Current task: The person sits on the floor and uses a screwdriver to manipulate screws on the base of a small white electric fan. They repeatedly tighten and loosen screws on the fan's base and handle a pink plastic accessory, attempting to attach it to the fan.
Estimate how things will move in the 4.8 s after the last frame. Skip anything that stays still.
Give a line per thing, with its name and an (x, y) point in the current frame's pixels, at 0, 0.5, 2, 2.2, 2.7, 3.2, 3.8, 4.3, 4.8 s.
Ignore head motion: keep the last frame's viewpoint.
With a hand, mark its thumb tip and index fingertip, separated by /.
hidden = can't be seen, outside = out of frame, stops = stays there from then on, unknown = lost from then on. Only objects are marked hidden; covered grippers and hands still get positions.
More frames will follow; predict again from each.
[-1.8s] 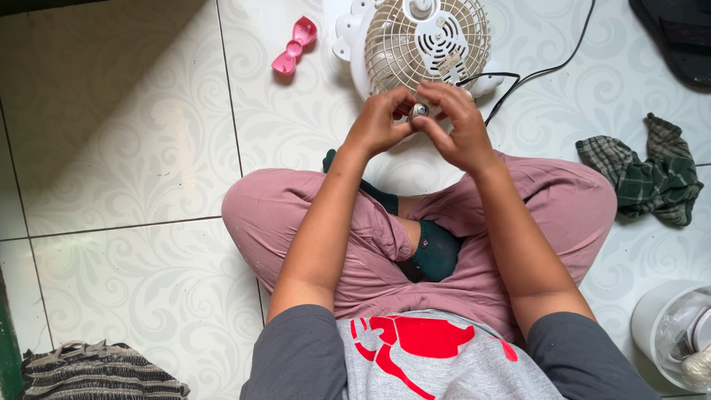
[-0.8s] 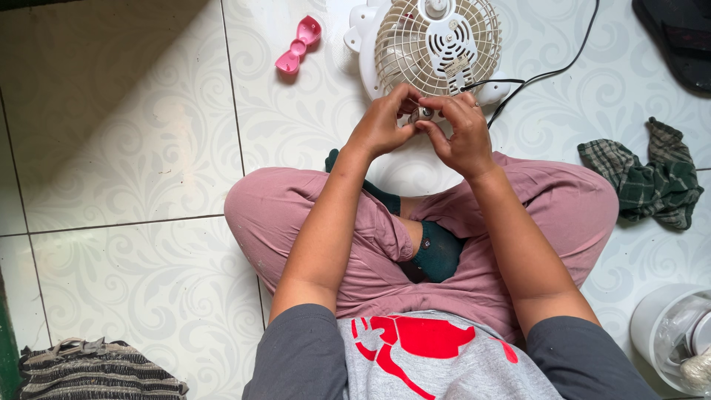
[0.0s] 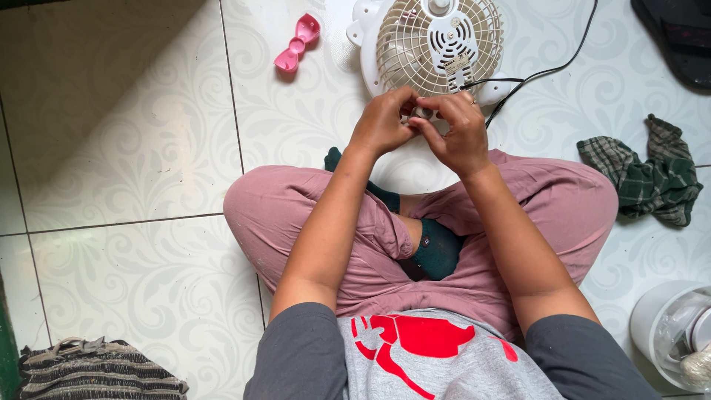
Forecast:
small white electric fan: (437, 47) (442, 50) (448, 55) (448, 54) (447, 55) (447, 57) (448, 54) (443, 55) (440, 55)
white-capped screwdriver: (421, 113) (419, 112) (426, 118) (418, 124) (424, 118) (436, 109) (426, 123) stops
left hand: (420, 121)/(415, 104) (422, 123)/(411, 109) (400, 127)/(388, 122) (400, 129)/(388, 122) (399, 129)/(388, 124) (405, 146)/(402, 147) (397, 109)/(394, 116) (425, 127)/(423, 111) (410, 130)/(419, 113)
right hand: (412, 122)/(423, 105) (420, 124)/(415, 93) (410, 119)/(429, 105) (415, 132)/(400, 110) (415, 126)/(425, 107) (434, 116)/(442, 92) (404, 125)/(431, 115) (420, 132)/(419, 96) (409, 127)/(423, 107)

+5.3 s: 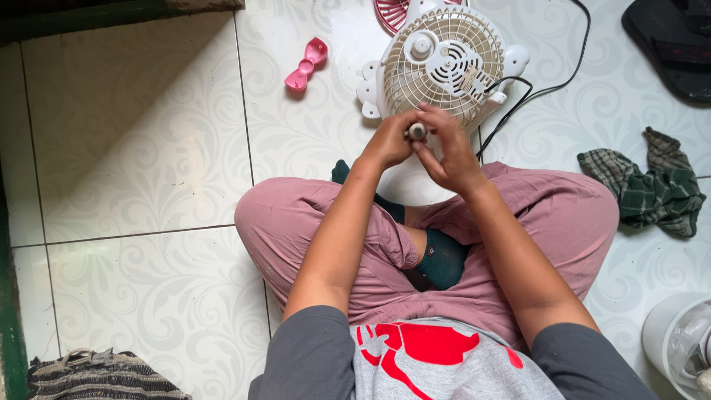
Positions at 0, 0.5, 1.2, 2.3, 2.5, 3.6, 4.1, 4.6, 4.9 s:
white-capped screwdriver: (417, 132) (407, 138) (430, 137) (431, 137) (417, 136) (430, 135) (429, 132) (421, 139) (429, 135)
right hand: (415, 144)/(421, 117) (426, 150)/(422, 132) (414, 139)/(435, 128) (420, 143)/(432, 128) (425, 149)/(424, 124) (415, 141)/(430, 124) (413, 147)/(429, 113) (426, 156)/(426, 130) (419, 148)/(426, 121)

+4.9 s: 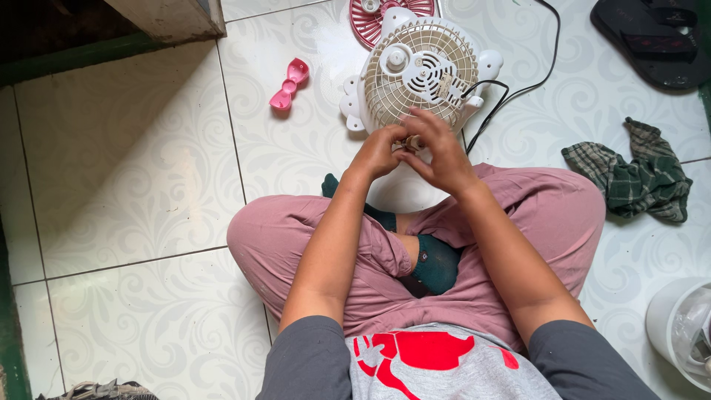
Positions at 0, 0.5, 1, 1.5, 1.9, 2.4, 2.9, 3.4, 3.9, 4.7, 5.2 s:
white-capped screwdriver: (412, 143) (407, 145) (489, 104) (474, 179) (442, 180) (521, 112) (519, 118) (516, 128) (495, 114) (471, 121) (443, 128)
left hand: (405, 153)/(413, 138) (403, 154)/(415, 137) (394, 154)/(376, 139) (379, 125)/(362, 115) (389, 123)/(373, 123) (446, 150)/(447, 133) (423, 143)/(419, 152) (357, 98)/(344, 80) (376, 129)/(380, 124) (390, 144)/(379, 141) (412, 147)/(407, 148)
right hand: (404, 156)/(409, 130) (407, 166)/(405, 132) (518, 85)/(520, 83) (449, 142)/(463, 125) (423, 157)/(426, 122) (526, 99)/(548, 81) (520, 104)/(544, 88) (516, 105)/(526, 90) (480, 111)/(492, 104) (471, 131)/(469, 100) (443, 133)/(453, 110)

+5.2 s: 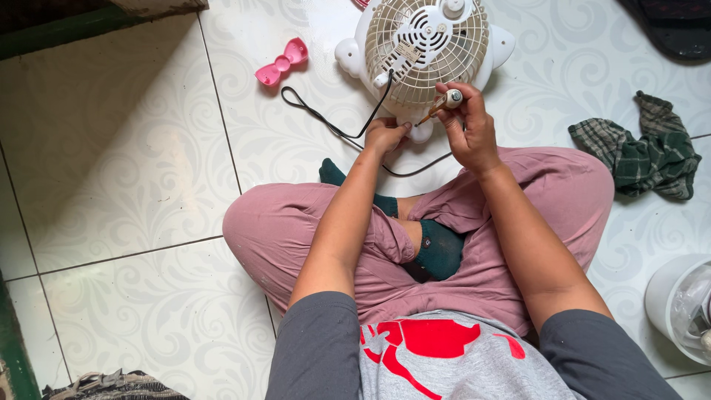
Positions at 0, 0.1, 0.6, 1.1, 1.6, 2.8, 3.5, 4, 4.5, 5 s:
white-capped screwdriver: (441, 106) (438, 106) (426, 121) (433, 115) (430, 119) (442, 116) (437, 114) (439, 118) (436, 124) (430, 122)
left hand: (409, 124)/(404, 125) (408, 123)/(402, 124) (411, 125)/(401, 124) (411, 141)/(405, 122) (431, 130)/(426, 108) (435, 129)/(430, 104) (432, 125)/(430, 107) (430, 132)/(428, 112) (429, 136)/(428, 113) (420, 131)/(435, 115)
right hand: (440, 110)/(451, 85) (437, 113)/(448, 87) (428, 130)/(423, 104) (434, 124)/(434, 97) (433, 128)/(428, 99) (425, 122)/(445, 105) (430, 122)/(443, 99) (423, 127)/(446, 107) (417, 127)/(447, 113) (449, 131)/(426, 110)

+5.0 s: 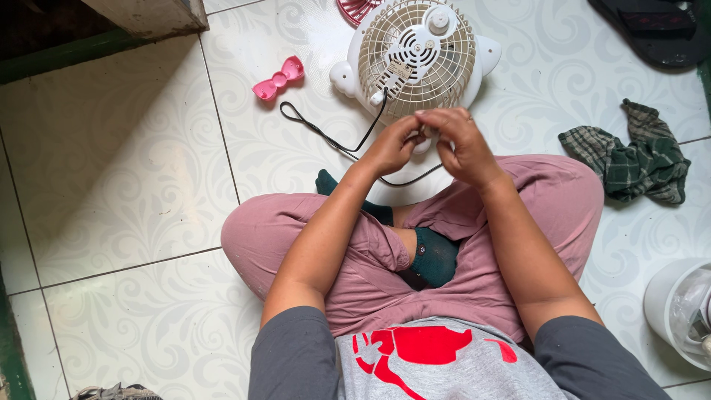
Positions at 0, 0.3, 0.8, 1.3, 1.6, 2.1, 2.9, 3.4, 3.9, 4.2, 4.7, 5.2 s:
left hand: (416, 142)/(430, 126) (425, 141)/(429, 119) (421, 139)/(424, 115) (416, 137)/(423, 112) (417, 134)/(420, 115) (423, 139)/(428, 119) (424, 138)/(427, 107) (429, 138)/(431, 107) (424, 138)/(429, 113) (419, 138)/(428, 118) (423, 138)/(423, 118) (424, 136)/(421, 119)
right hand: (442, 139)/(420, 119) (425, 140)/(431, 117) (419, 135)/(428, 115) (419, 134)/(424, 112) (423, 131)/(430, 104) (422, 135)/(428, 111) (427, 134)/(430, 114) (425, 137)/(432, 116) (421, 136)/(423, 114) (419, 143)/(422, 116) (418, 141)/(416, 115) (421, 140)/(427, 118)

